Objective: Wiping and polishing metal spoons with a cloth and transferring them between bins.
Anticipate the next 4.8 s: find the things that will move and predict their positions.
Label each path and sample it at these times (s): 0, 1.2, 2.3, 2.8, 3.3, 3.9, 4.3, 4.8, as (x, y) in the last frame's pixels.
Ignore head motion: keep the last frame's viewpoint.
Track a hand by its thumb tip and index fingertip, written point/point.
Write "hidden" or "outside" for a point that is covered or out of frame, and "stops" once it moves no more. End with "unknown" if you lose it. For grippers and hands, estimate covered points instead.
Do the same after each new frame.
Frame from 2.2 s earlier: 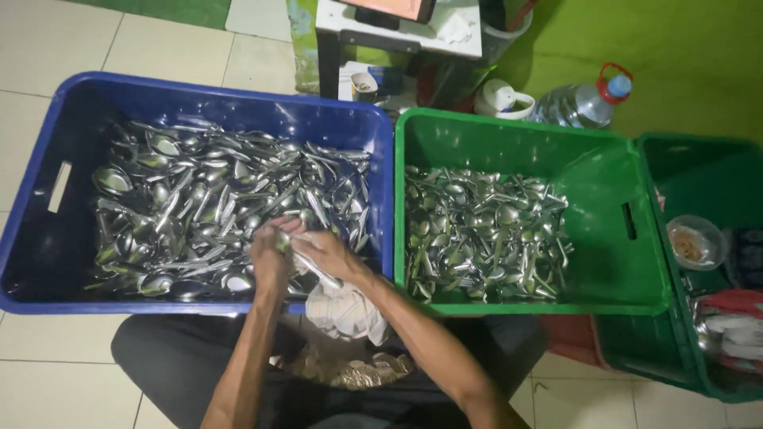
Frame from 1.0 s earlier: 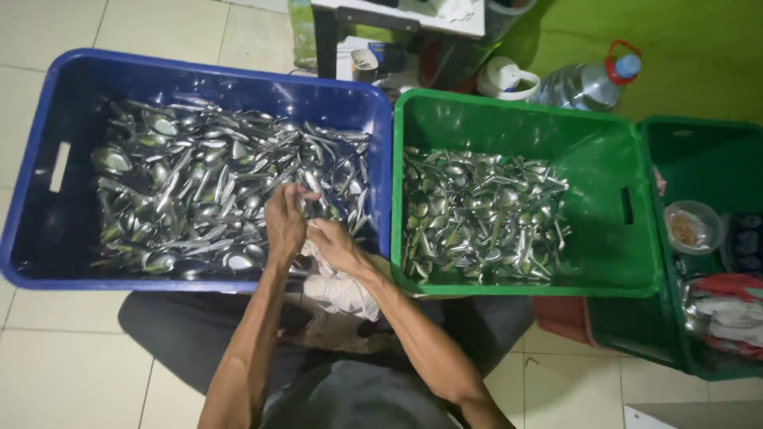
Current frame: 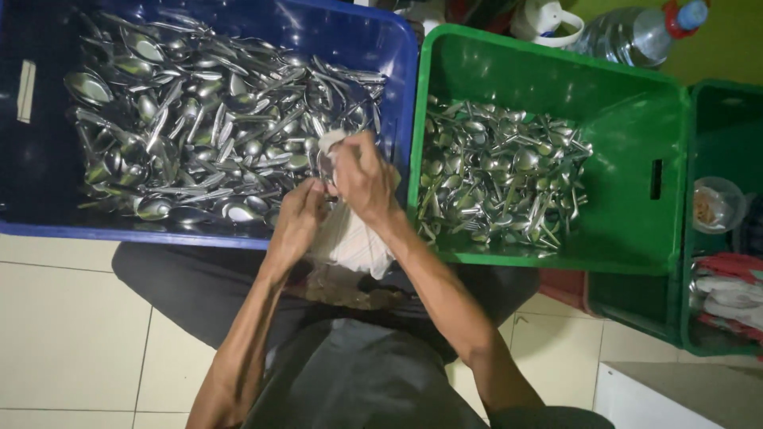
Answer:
white striped cloth: (354, 226) (373, 208) (431, 224) (535, 268) (504, 284) (426, 220) (424, 227) (420, 222)
metal spoon: (325, 173) (305, 154) hidden hidden hidden hidden hidden hidden
left hand: (318, 187)/(332, 206) (304, 145)/(309, 143) (336, 244)/(353, 254) (480, 275)/(481, 260) (456, 320)/(446, 253) (343, 184)/(343, 175) (331, 194)/(317, 192) (312, 192)/(320, 203)
right hand: (340, 148)/(339, 152) (317, 218)/(319, 207) (509, 206)/(501, 179) (534, 238)/(559, 204) (500, 311)/(520, 285) (403, 139)/(401, 129) (389, 146)/(397, 136) (336, 166)/(342, 154)

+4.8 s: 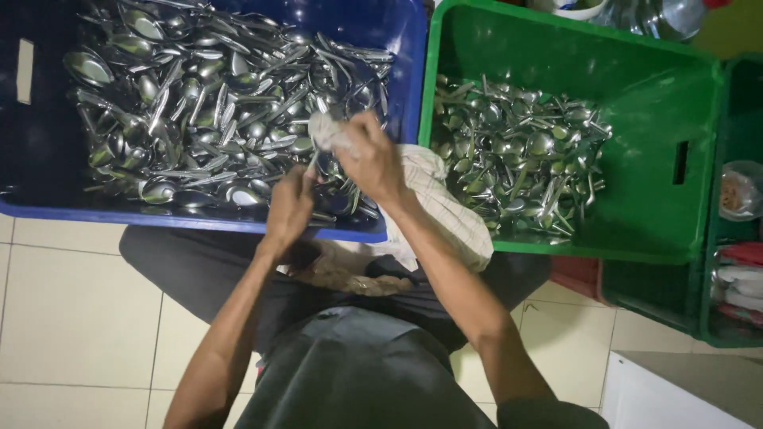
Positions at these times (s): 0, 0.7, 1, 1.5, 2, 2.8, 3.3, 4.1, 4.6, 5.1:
white striped cloth: (423, 203) (428, 200) (428, 201) (430, 200) (427, 201) (380, 174) (353, 169) (332, 219) (324, 219) (332, 216)
metal spoon: (315, 157) (321, 161) (316, 155) (322, 157) (313, 138) (284, 72) (319, 61) (319, 139) (303, 138) (318, 146)
left hand: (310, 172)/(320, 183) (314, 177)/(323, 192) (305, 168)/(312, 182) (314, 172)/(320, 181) (305, 170)/(318, 170) (342, 161)/(306, 175) (308, 111)/(321, 122) (316, 105)/(342, 126) (274, 94)/(299, 97) (290, 106)/(316, 110)
right hand: (335, 143)/(341, 131) (334, 137)/(333, 126) (359, 118)/(355, 97) (342, 127)/(328, 121) (352, 121)/(353, 123) (407, 143)/(414, 156) (358, 142)/(350, 142) (328, 179)/(327, 190) (330, 198)/(327, 215) (329, 184)/(329, 162)

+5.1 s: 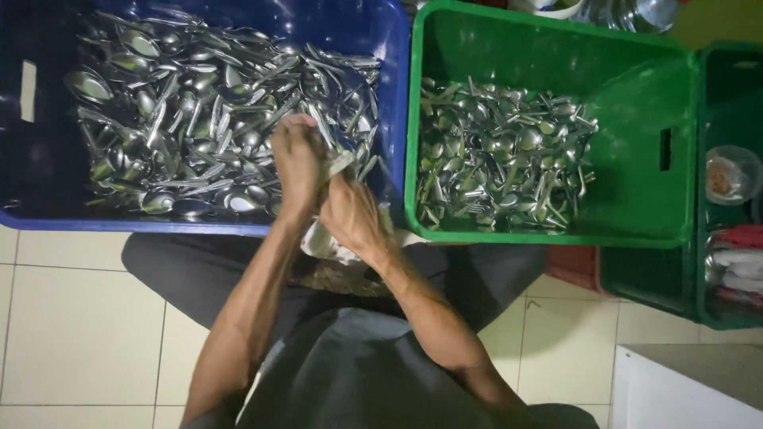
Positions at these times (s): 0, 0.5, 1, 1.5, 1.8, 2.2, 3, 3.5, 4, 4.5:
white striped cloth: (334, 224) (336, 228) (356, 186) (343, 190) (351, 190) (338, 215) (313, 231) (303, 243) (327, 216) (325, 221)
metal spoon: (320, 157) (310, 125) (338, 184) (325, 170) (336, 190) (314, 210) (296, 210) hidden hidden hidden
left hand: (293, 121)/(317, 124) (322, 131)/(343, 128) (325, 198)/(341, 198) (319, 194)/(323, 179) (335, 205)/(338, 203) (317, 212)/(309, 220) (278, 183)/(299, 169) (196, 86)/(214, 90) (354, 138)/(356, 131) (333, 165)/(326, 170)
right hand: (330, 193)/(331, 173) (335, 208)/(337, 206) (351, 156)/(347, 141) (337, 192)/(338, 183) (354, 157)/(356, 153) (332, 193)/(328, 186) (317, 202)/(309, 206) (297, 238)/(314, 247) (326, 210)/(333, 225) (321, 217)/(329, 229)

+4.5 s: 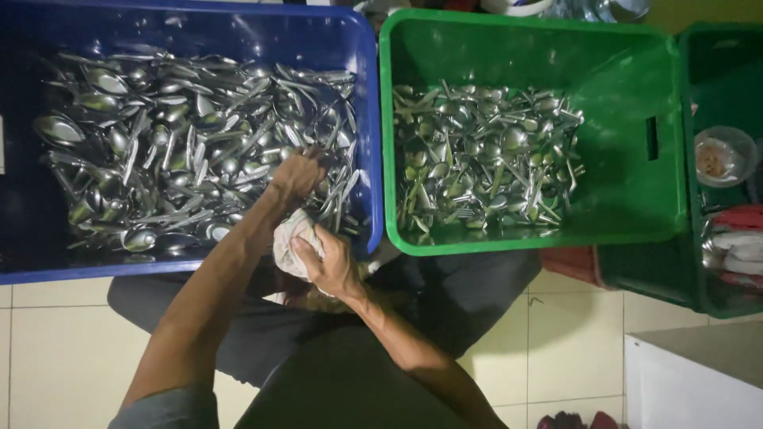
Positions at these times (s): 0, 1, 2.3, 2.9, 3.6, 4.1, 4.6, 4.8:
white striped cloth: (294, 243) (305, 209) (283, 247) (311, 255) (325, 229) (334, 228) (324, 230) (330, 238)
metal spoon: (317, 161) (284, 206) (256, 192) (268, 172) (293, 206) (284, 204) (294, 209) (294, 216)
left hand: (311, 175)/(304, 180) (282, 213)/(281, 224) (240, 174)/(238, 176) (272, 182)/(296, 187) (290, 213)/(301, 224) (277, 223)/(296, 230) (292, 227)/(302, 227) (294, 231)/(299, 225)
right hand: (289, 240)/(301, 250) (285, 157)/(302, 169) (263, 226)/(279, 240) (283, 210)/(289, 210) (293, 182)/(304, 181) (318, 166)/(321, 166) (294, 187)/(304, 192) (289, 183)/(298, 188)

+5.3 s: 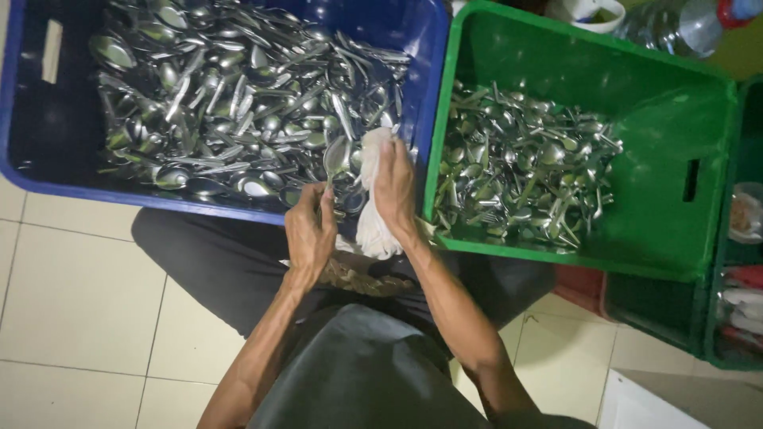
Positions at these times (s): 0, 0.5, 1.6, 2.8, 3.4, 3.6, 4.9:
white striped cloth: (376, 203) (364, 200) (363, 208) (417, 231) (428, 218) (409, 246) (420, 194)
metal spoon: (333, 172) (338, 169) (312, 206) hidden hidden hidden hidden
left hand: (328, 192)/(333, 189) (336, 183)/(343, 190) (296, 123)/(335, 134) (397, 262)/(402, 234) (356, 249)/(358, 242) (388, 272)/(408, 251) (356, 114)/(351, 118)
right hand: (385, 146)/(380, 147) (379, 159)/(363, 143) (355, 190)/(343, 181) (459, 224)/(424, 193) (501, 209)/(502, 188) (439, 281)/(439, 187) (428, 135)/(435, 130)

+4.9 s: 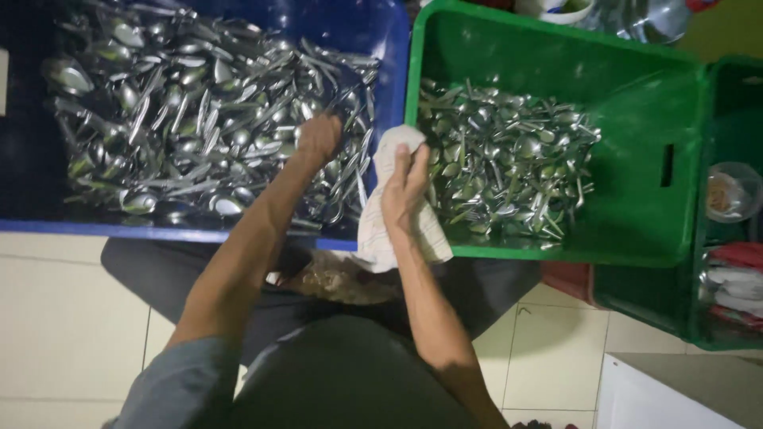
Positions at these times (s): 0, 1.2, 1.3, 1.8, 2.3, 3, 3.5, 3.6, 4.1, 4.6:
white striped cloth: (396, 209) (391, 222) (393, 222) (362, 207) (351, 222) (354, 227) (358, 220) (356, 223) (376, 231) (364, 223)
metal spoon: hidden (295, 158) (287, 163) (289, 182) (285, 147) (301, 122) (338, 78) (330, 82) (286, 130) (296, 159)
left hand: (332, 128)/(328, 132) (265, 175)/(271, 181) (255, 176)/(263, 187) (239, 156)/(245, 149) (265, 121)/(269, 125) (303, 145)/(314, 149) (359, 222)/(346, 238) (338, 206)/(341, 207) (282, 146)/(302, 152) (288, 169)/(308, 185)
right hand: (399, 149)/(407, 142) (323, 138)/(323, 141) (301, 152)/(299, 149) (320, 138)/(317, 128) (298, 164)/(303, 173) (330, 165)/(335, 178) (356, 133)/(351, 129) (357, 140)/(351, 135) (380, 158)/(369, 166) (288, 142)/(297, 139)

